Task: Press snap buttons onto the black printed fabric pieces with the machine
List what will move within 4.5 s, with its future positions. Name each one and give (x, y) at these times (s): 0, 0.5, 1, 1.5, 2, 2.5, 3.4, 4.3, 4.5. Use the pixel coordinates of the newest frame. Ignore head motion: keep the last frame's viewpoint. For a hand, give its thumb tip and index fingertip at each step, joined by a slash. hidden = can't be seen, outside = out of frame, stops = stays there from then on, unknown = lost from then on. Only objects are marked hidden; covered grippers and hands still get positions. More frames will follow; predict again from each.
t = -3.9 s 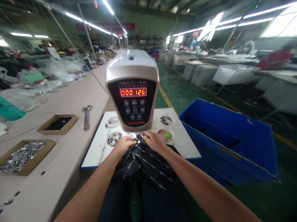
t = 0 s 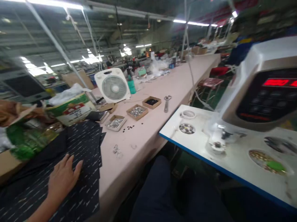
black printed fabric piece: (79, 154) (69, 172) (57, 199) (119, 206) (142, 189) (157, 187) (163, 213) (154, 196) (163, 183)

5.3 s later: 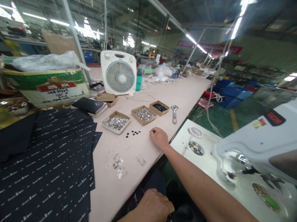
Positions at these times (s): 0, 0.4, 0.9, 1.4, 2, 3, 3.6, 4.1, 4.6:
black printed fabric piece: (179, 207) outside outside outside outside outside outside outside outside
small black snap button: (150, 131) (166, 168) outside outside outside hidden hidden hidden hidden
left hand: outside/(165, 215) (162, 221)/(167, 221) outside outside outside outside outside outside outside
right hand: (152, 132)/(151, 134) (166, 175)/(167, 172) outside outside outside outside outside outside outside

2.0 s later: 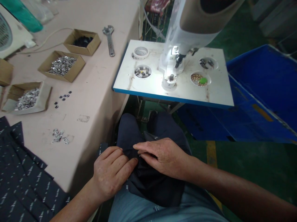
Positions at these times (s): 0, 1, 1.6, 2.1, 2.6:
black printed fabric piece: (153, 182) (149, 172) (137, 167) (135, 170) (135, 169)
left hand: (132, 165)/(137, 161) (130, 162)/(136, 160) (140, 163)/(134, 165) (135, 166)/(130, 167) (137, 162)/(131, 164)
right hand: (142, 155)/(132, 147) (146, 188)/(131, 150) (144, 157)/(133, 148) (145, 158)/(134, 147) (146, 155)/(136, 145)

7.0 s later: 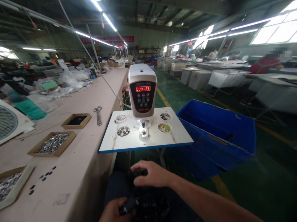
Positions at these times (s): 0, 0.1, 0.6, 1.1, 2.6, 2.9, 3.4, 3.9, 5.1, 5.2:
black printed fabric piece: hidden (148, 209) (147, 182) (143, 152) (141, 149) (140, 148) (141, 148) (142, 147) stops
right hand: (136, 176)/(132, 166) (139, 202)/(131, 182) (146, 155)/(147, 154) (146, 132)/(149, 133) (147, 130)/(144, 127) (146, 130)/(143, 129) stops

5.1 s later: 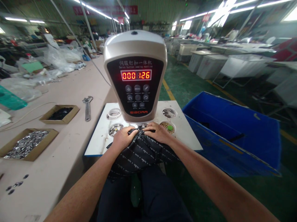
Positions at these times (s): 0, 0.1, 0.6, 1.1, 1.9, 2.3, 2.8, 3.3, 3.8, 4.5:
black printed fabric piece: (139, 154) (139, 154) (140, 153) (137, 156) (132, 221) outside outside outside outside outside
left hand: (136, 131)/(136, 130) (136, 131)/(136, 130) (136, 131)/(136, 130) (135, 131)/(135, 131) (133, 189)/(132, 184) (120, 213)/(122, 205) outside outside outside/(119, 217) outside
right hand: (145, 133)/(142, 131) (145, 133)/(142, 131) (146, 132)/(142, 131) (146, 133)/(143, 130) (139, 171)/(136, 167) (128, 188)/(124, 186) (117, 203)/(112, 199) (116, 212)/(112, 207) (118, 210)/(114, 205) (107, 216)/(107, 213)

